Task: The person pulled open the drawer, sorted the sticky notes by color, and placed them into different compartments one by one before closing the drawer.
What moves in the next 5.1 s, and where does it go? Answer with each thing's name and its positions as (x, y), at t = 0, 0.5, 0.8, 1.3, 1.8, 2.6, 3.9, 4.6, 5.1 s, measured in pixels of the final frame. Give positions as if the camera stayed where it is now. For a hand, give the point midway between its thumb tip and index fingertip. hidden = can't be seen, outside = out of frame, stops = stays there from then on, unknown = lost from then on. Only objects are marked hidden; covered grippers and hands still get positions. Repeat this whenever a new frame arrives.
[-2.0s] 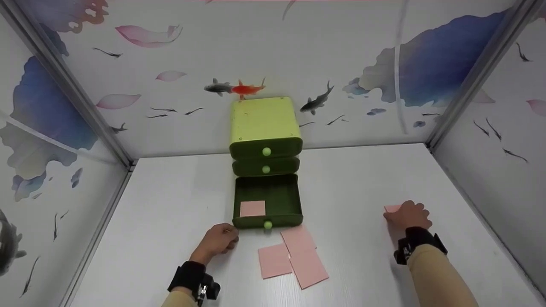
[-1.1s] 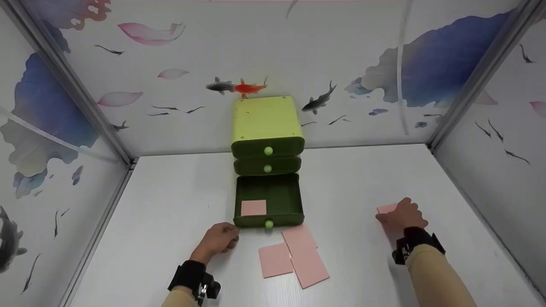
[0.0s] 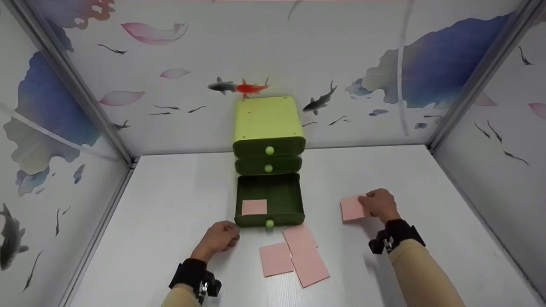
pink sticky note pad: (355, 208) (333, 197) (315, 192) (285, 191) (278, 200) (276, 205) stops
right hand: (367, 198) (344, 186) (324, 182) (300, 185) (292, 192) (288, 203) (323, 203) (307, 229) (303, 232)

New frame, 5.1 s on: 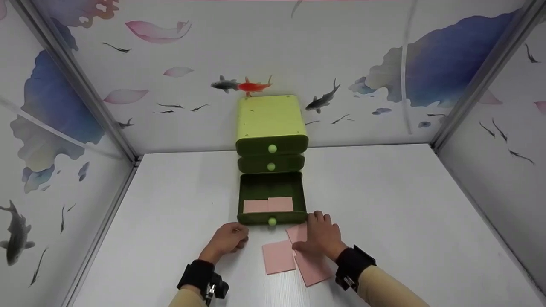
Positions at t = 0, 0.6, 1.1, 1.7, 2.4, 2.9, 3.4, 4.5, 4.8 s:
pink sticky note pad: (300, 236) (305, 237) (310, 238) (315, 240) (321, 236) (329, 223) (318, 198) (267, 194) (258, 200)
right hand: (305, 231) (310, 234) (312, 234) (314, 234) (323, 223) (333, 209) (329, 187) (280, 192) (271, 199)

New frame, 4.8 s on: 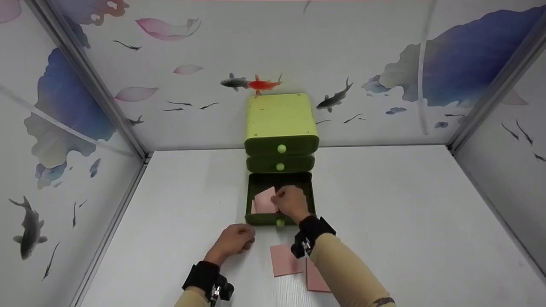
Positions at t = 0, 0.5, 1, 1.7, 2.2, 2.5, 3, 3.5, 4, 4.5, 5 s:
pink sticky note pad: (317, 277) (317, 277) (317, 277) (317, 277) (317, 277) (317, 277) (317, 277) (323, 279) (325, 278) (327, 274) (326, 256)
left hand: (260, 234) (259, 234) (258, 234) (263, 235) (266, 234) (270, 235) (276, 234) stops
right hand: (279, 200) (281, 209) (281, 210) (291, 203) (310, 202) (326, 215) (318, 259) (315, 268) (317, 269) (323, 256) (326, 236)

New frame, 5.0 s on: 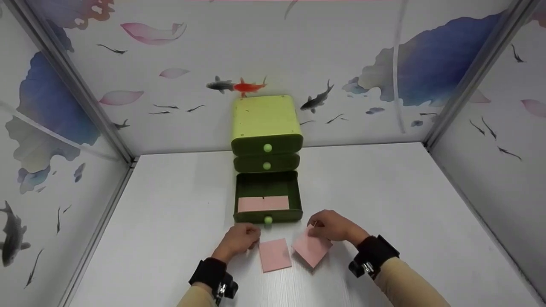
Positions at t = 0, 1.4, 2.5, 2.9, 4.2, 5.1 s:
pink sticky note pad: (311, 246) (278, 191) (275, 202) stops
left hand: (264, 235) (260, 241) (261, 240) (267, 243) (279, 255) (275, 246)
right hand: (312, 231) (292, 184) (291, 199) (298, 189) (335, 202) (334, 205)

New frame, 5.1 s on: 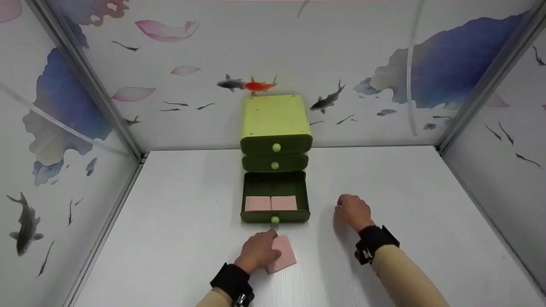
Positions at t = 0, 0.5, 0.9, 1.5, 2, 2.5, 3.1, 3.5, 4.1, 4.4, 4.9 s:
pink sticky note pad: (281, 254) (278, 246) (273, 219) (262, 189) (264, 196) stops
left hand: (281, 246) (279, 234) (275, 206) (264, 183) (264, 195) (262, 199) (263, 201) (266, 200) (250, 176) (240, 156) (249, 136)
right hand: (342, 207) (340, 209) (340, 208) (337, 208) (336, 209) (335, 209) (334, 210) (332, 214) (315, 231) (302, 240) (282, 235)

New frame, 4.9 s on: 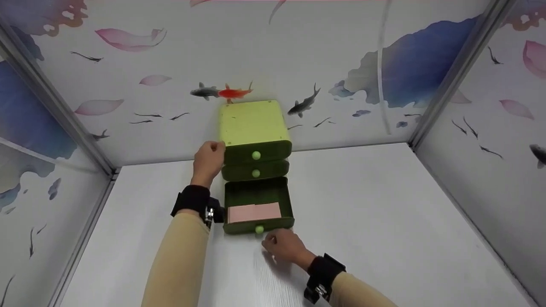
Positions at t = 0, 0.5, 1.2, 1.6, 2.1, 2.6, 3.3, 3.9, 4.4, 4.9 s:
green drawer with round knob: (258, 206) (258, 206) (258, 205) (259, 203) (258, 198) (256, 194) (257, 189) stops
right hand: (267, 244) (265, 240) (262, 235) (264, 230) (263, 219) (261, 209) (260, 199) (259, 194) (259, 194) (272, 201)

